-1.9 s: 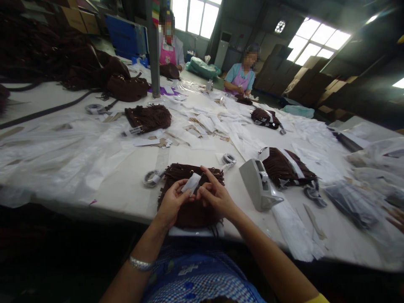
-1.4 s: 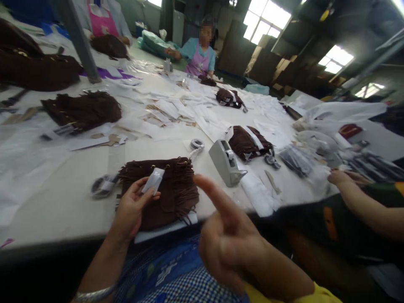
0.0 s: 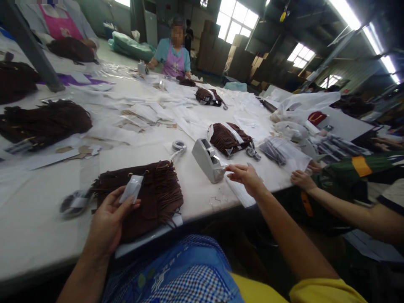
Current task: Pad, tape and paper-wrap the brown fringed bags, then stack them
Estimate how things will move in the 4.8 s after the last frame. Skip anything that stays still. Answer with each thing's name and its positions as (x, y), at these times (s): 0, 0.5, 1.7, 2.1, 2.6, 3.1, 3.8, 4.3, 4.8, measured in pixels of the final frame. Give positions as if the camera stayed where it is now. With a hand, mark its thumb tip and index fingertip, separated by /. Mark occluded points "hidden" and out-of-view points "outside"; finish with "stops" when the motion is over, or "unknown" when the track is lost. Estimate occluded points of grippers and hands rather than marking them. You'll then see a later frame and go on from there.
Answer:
brown fringed bag: (140, 199) (140, 199) (140, 199) (140, 199) (140, 199) (142, 197) (142, 195) (141, 184) (141, 183)
small white paper pad: (131, 189) (127, 189) (116, 194) (120, 190) (134, 186) stops
left hand: (138, 198)/(129, 187) (136, 196)/(129, 187) (129, 198)/(127, 188) (130, 197)/(128, 188) (114, 205)/(116, 199) (125, 245)/(128, 223) (138, 238)/(148, 221) (141, 225)/(147, 215) (138, 218)/(150, 205)
right hand: (230, 165)/(227, 168) (191, 188)/(189, 190) (150, 188)/(146, 166) (125, 190)/(139, 168) (160, 217)/(158, 214) (168, 221)/(158, 211) (169, 221)/(159, 216) (162, 215)/(156, 208) (174, 222)/(169, 219)

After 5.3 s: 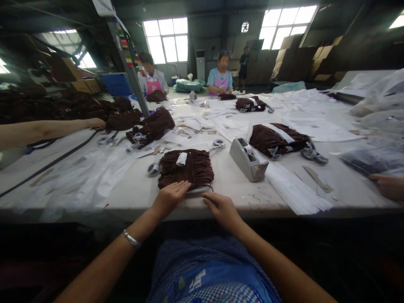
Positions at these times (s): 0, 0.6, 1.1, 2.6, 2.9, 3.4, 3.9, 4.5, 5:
brown fringed bag: (186, 170) (187, 166) (192, 168) (194, 175) stops
left hand: (182, 191)/(190, 184) (189, 185)/(191, 177) (192, 186)/(196, 181) (188, 201)/(201, 185) (190, 202)/(203, 188) (197, 200)/(204, 189) (200, 204)/(205, 196) (206, 203)/(208, 197) (206, 202)/(208, 193)
right hand: (206, 200)/(201, 196) (192, 182)/(192, 178) (196, 187)/(196, 182) (223, 183)/(221, 178) (225, 185)/(221, 178) (228, 187)/(222, 182) (214, 203)/(205, 196) (213, 201)/(207, 197) (225, 204)/(220, 197)

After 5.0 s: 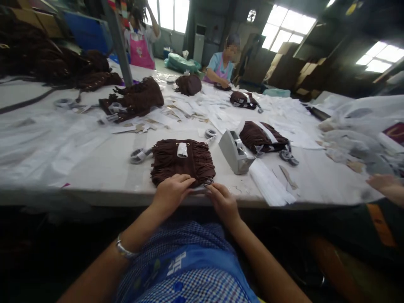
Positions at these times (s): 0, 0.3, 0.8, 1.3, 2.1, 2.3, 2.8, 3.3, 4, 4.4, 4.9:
long white paper strip: hidden hidden hidden hidden (266, 183) (266, 183) (272, 149) (197, 170) (189, 161) (184, 156) (184, 161)
left hand: (192, 190)/(195, 181) (190, 184)/(197, 178) (185, 192)/(195, 184) (182, 191)/(189, 181) (184, 192)/(190, 183) (185, 191)/(189, 182) (185, 181)/(189, 171) (181, 178)/(189, 166) (175, 184)/(185, 176) (177, 179)/(183, 179) (180, 185)/(190, 174)
right hand: (210, 193)/(206, 186) (205, 190)/(200, 187) (204, 191)/(199, 187) (205, 190)/(200, 188) (265, 170)/(266, 168) (262, 171)/(264, 170) (265, 143)/(266, 135) (187, 188)/(179, 181) (206, 127)/(201, 125) (182, 128)/(177, 127) (182, 143)/(181, 141)

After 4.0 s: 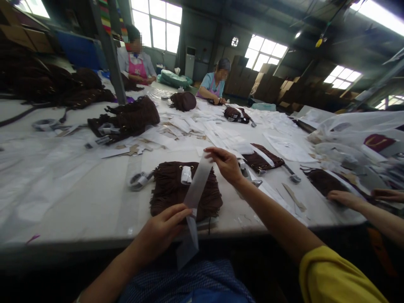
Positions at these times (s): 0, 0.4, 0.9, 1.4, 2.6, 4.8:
long white paper strip: (194, 194) (187, 185) (187, 189) (188, 184) (195, 184) (190, 185)
right hand: (211, 154)/(206, 151) (183, 150)/(177, 150) (182, 165)/(180, 163) (204, 155)/(207, 147) (188, 160)/(188, 165) (188, 162)/(186, 153)

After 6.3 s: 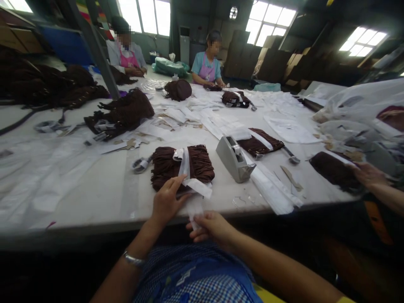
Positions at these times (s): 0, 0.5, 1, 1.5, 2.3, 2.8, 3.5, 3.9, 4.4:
long white paper strip: (187, 173) (195, 216) (195, 228) (195, 228) (190, 132) (183, 132) (178, 133) (179, 154) (185, 165)
left hand: (189, 193)/(186, 175) (193, 198)/(185, 173) (193, 199)/(193, 186) (191, 198)/(192, 187) (189, 196)/(190, 186) (189, 195)/(191, 187) (190, 196)/(192, 187) (191, 197)/(191, 187) (190, 198)/(183, 187)
right hand: (193, 214)/(190, 222) (199, 238)/(195, 247) (221, 179)/(216, 166) (211, 148)/(199, 138) (182, 126)/(179, 128) (182, 128)/(181, 127) (171, 127)/(174, 127) (174, 162)/(171, 162) (189, 188)/(181, 190)

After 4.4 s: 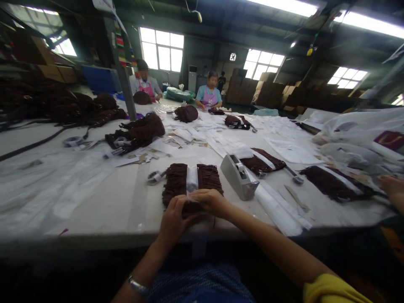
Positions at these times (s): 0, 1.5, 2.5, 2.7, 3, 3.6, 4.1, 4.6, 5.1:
brown fringed bag: (192, 187) (196, 188) (195, 189) (195, 191) (193, 193) (189, 193) (191, 195) stops
long white paper strip: (192, 180) (191, 200) (196, 225) (201, 217) (198, 200) (195, 199) (195, 200) (192, 192) (191, 187)
left hand: (197, 213)/(190, 200) (195, 215)/(201, 202) (196, 219)/(200, 206) (194, 219)/(197, 208) (189, 218)/(197, 215) (190, 216)/(191, 202) (191, 210)/(193, 200) (191, 210)/(199, 196) (192, 210)/(199, 195)
right hand: (196, 201)/(189, 204) (201, 271)/(194, 270) (221, 267)/(208, 269) (223, 232)/(213, 230) (211, 198)/(203, 196) (191, 179)/(193, 181) (193, 178)/(195, 177) (191, 175)/(191, 170) (245, 166)/(244, 164)

